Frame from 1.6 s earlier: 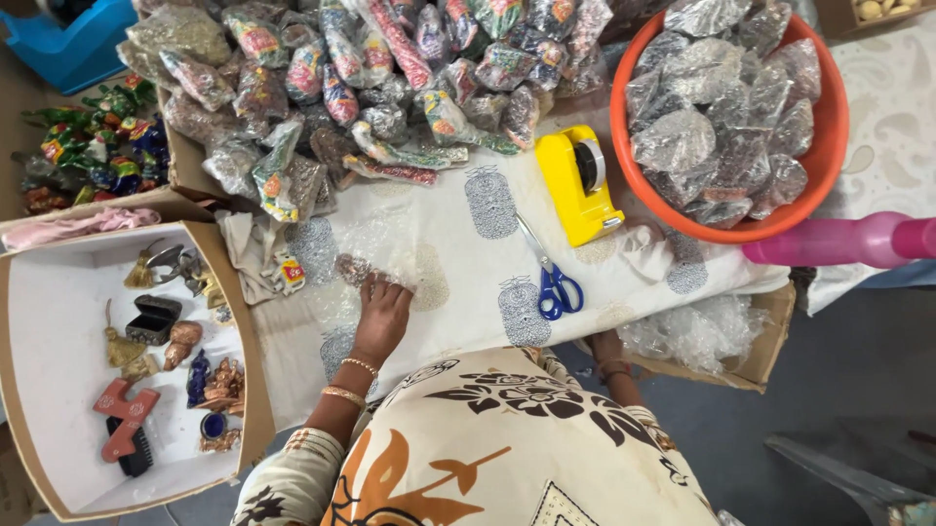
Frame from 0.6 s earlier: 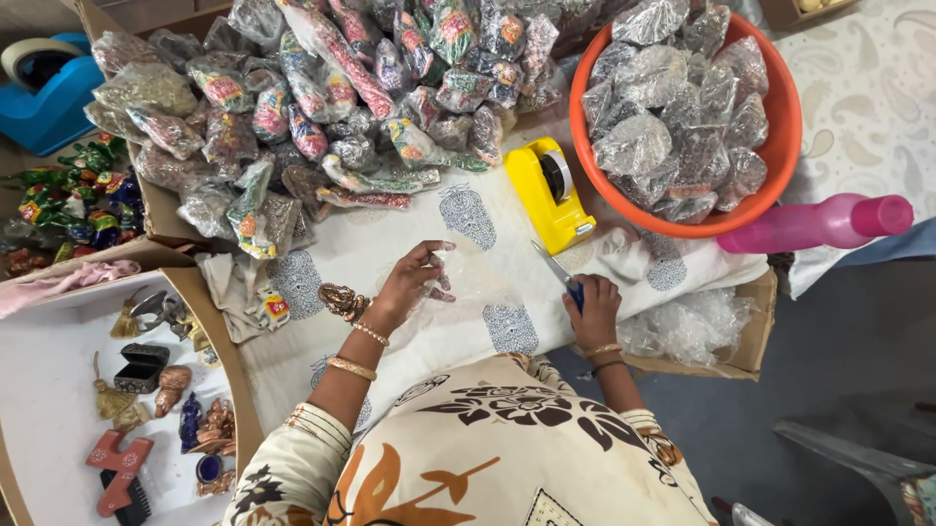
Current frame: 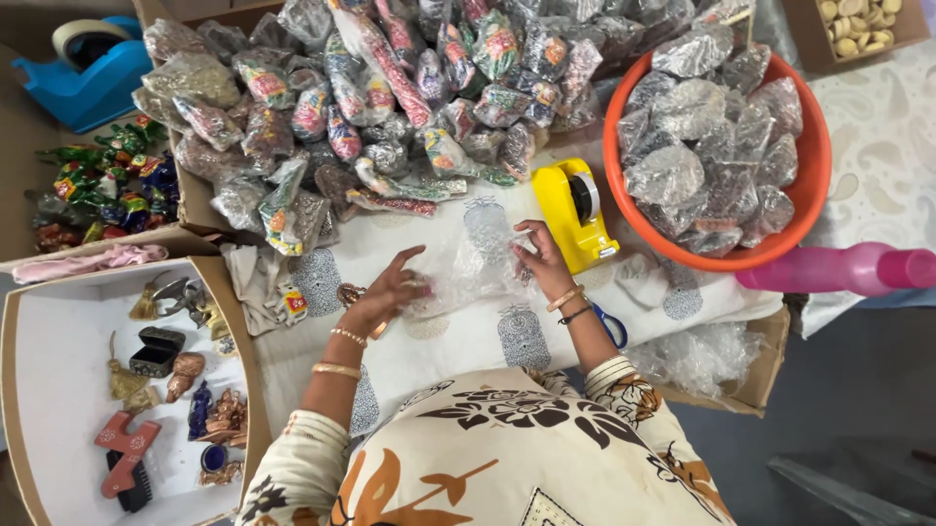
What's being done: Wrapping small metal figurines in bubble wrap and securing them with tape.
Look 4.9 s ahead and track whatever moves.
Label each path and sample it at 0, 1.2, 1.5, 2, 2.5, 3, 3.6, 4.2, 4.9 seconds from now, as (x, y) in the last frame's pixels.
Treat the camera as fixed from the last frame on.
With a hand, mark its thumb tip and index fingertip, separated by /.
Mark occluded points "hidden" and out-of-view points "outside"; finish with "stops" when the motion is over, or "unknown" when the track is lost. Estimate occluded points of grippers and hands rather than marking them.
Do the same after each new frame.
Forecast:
copper figurine: (358, 304) (358, 304) (358, 304) (367, 319) (435, 281) (490, 244) (440, 298) (476, 248) (475, 256)
clear bubble wrap sheet: (471, 266) (443, 278) (453, 267) stops
left hand: (426, 288)/(424, 251) (417, 312)/(416, 286) (344, 319)/(311, 301) (374, 316)/(334, 297) (429, 263)/(424, 244) (477, 220)/(476, 203) (429, 275)/(422, 263) (456, 227)/(447, 215) (462, 247)/(450, 226)
right hand: (512, 251)/(516, 228) (474, 276)/(473, 245) (474, 274)/(471, 243) (475, 272)/(473, 244) (481, 273)/(479, 244) (477, 291)/(489, 247) (479, 289)/(492, 241) (481, 293)/(499, 241) (483, 284)/(498, 249)

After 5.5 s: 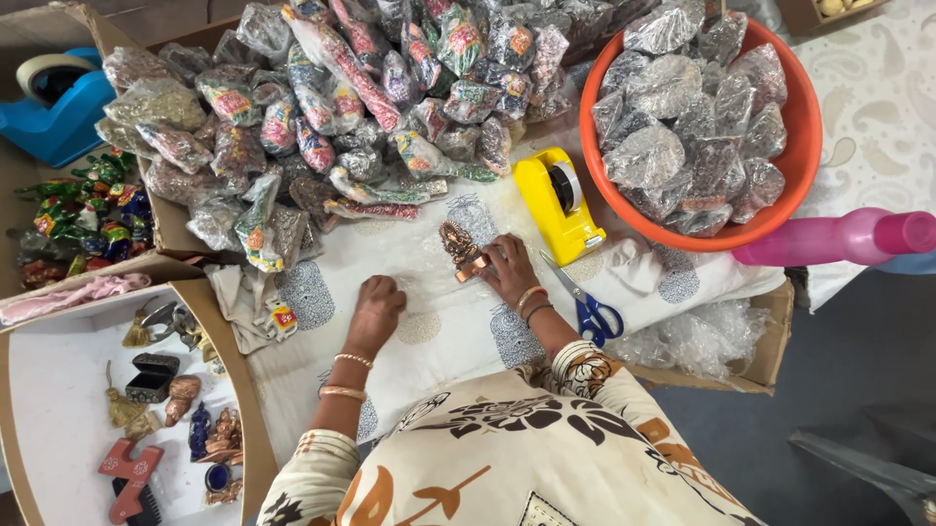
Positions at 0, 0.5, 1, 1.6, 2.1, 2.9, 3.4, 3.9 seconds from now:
crumpled white cloth: (633, 263) (633, 263) (633, 263) (633, 263) (629, 253) (455, 243) (455, 254) (585, 275)
left hand: (399, 302)/(401, 306) (432, 318)/(440, 308) (437, 323)/(427, 323) (432, 320)/(416, 293) stops
right hand: (476, 272)/(484, 250) (480, 281)/(483, 253) (482, 278)/(481, 257) (511, 275)/(510, 254) (623, 271)/(618, 256) (454, 289)/(449, 269) (469, 290)/(464, 275) (593, 292)/(600, 284)

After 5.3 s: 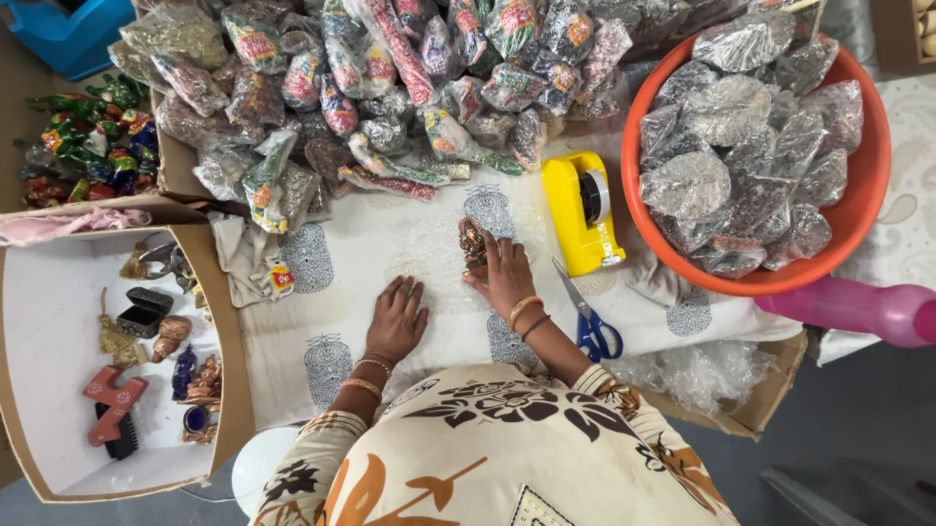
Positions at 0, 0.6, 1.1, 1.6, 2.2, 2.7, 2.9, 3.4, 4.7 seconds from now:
copper figurine: (474, 248) (493, 250) (460, 263) (468, 264) (473, 269) (482, 269) (482, 269) (494, 267) (495, 270)
clear bubble wrap sheet: (453, 253) (453, 253) (453, 253) (453, 253) (461, 261) (465, 262) (474, 260) (492, 262) (486, 267)
left hand: (424, 311)/(418, 283) (424, 313)/(418, 286) (424, 313)/(418, 286) (426, 308)/(418, 283) (420, 275)/(409, 269) (422, 268)/(411, 272) (450, 265)/(444, 265) (475, 271)/(483, 258) (457, 270)/(458, 258)
right hand: (468, 280)/(488, 234) (488, 263)/(498, 243) (475, 274)/(464, 269) (483, 283)/(475, 268) (488, 288)/(489, 240) (494, 291)/(497, 243) (496, 291)/(499, 243) (495, 291)/(503, 241) (512, 290)/(509, 241)

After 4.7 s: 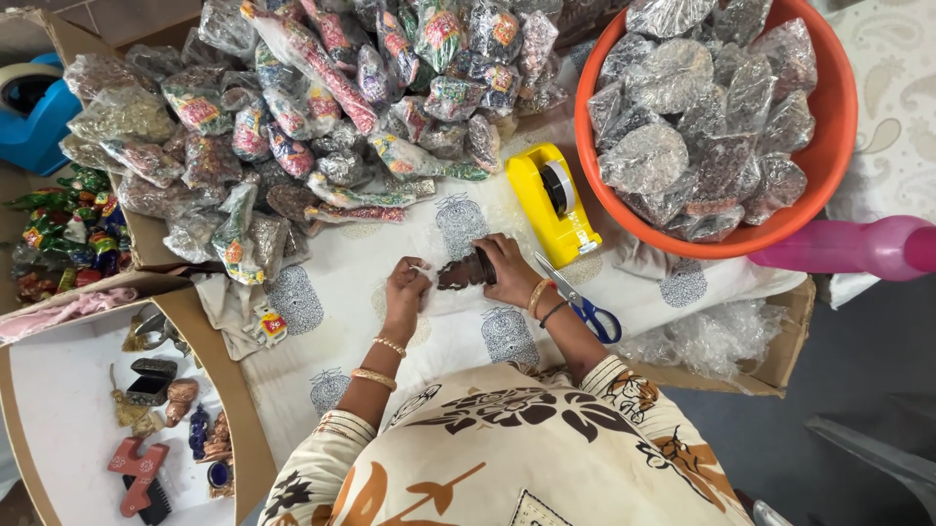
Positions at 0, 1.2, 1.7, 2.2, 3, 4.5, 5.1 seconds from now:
copper figurine: (465, 272) (477, 261) (469, 265) (466, 264) (464, 264) (472, 265) (481, 258)
clear bubble wrap sheet: (456, 270) (470, 260) (466, 264) (463, 260) (462, 254) (471, 259) (479, 253)
left hand: (428, 279)/(427, 267) (466, 261)/(475, 251) (438, 271)/(445, 261) (463, 289)/(472, 257) (455, 280)/(454, 257) (468, 271)/(468, 265) (468, 277)/(472, 265)
right hand: (487, 288)/(473, 241) (475, 269)/(479, 238) (476, 273)/(475, 242) (471, 307)/(470, 283) (477, 267)/(477, 259) (475, 270)/(478, 253) (477, 262)/(493, 233)

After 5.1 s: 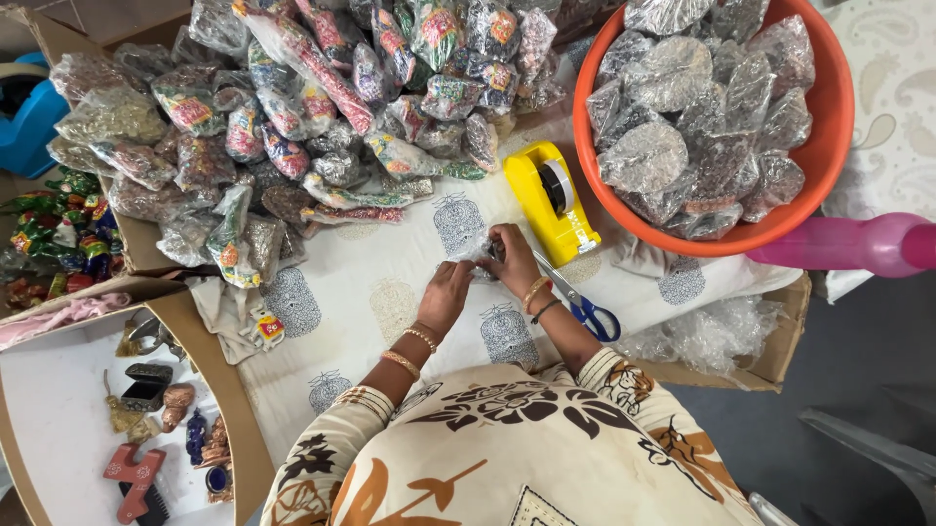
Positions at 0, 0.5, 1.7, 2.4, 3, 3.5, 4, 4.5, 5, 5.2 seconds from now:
left hand: (466, 277)/(471, 265) (471, 269)/(480, 246) stops
right hand: (475, 261)/(491, 232) (492, 259)/(496, 237) (495, 269)/(492, 257) (486, 268)/(492, 229) (488, 258)/(486, 248) (486, 253)/(483, 245) (483, 252)/(487, 236) (481, 250)/(483, 236) (486, 271)/(489, 252) (489, 269)/(493, 251)

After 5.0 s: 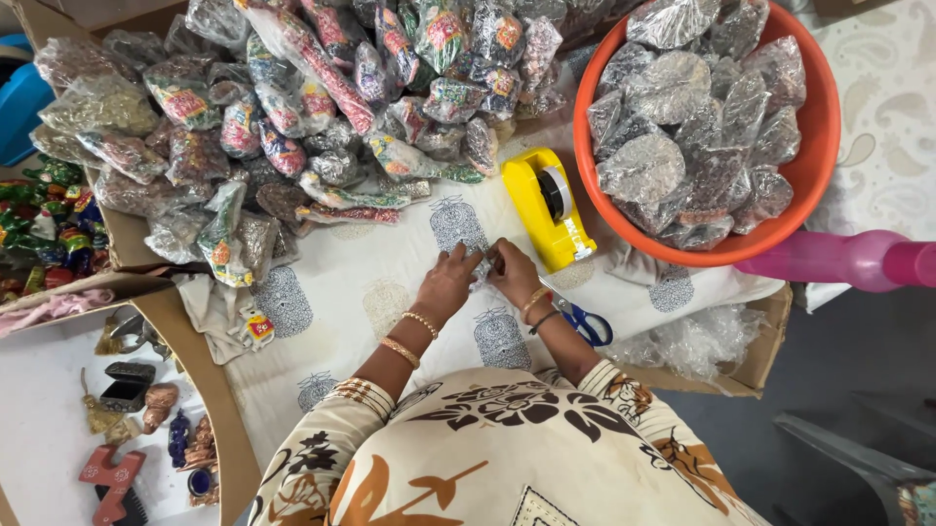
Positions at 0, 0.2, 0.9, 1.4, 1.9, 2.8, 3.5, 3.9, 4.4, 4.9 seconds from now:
copper figurine: (481, 264) (481, 267) (478, 270) (464, 274) (469, 267) (474, 264) (472, 270) (470, 276) (479, 276) (477, 277)
clear bubble wrap sheet: (481, 264) (481, 267) (478, 270) (464, 273) (469, 267) (474, 264) (472, 270) (470, 276) (478, 278) (477, 278)
left hand: (471, 281)/(482, 256) (473, 282)/(481, 257) (474, 283)/(479, 257) (450, 275)/(446, 253) (465, 283)/(451, 263) (468, 286)/(478, 263) (473, 286)/(459, 256) (469, 283)/(466, 266) (468, 283)/(471, 271) (469, 282)/(476, 266)

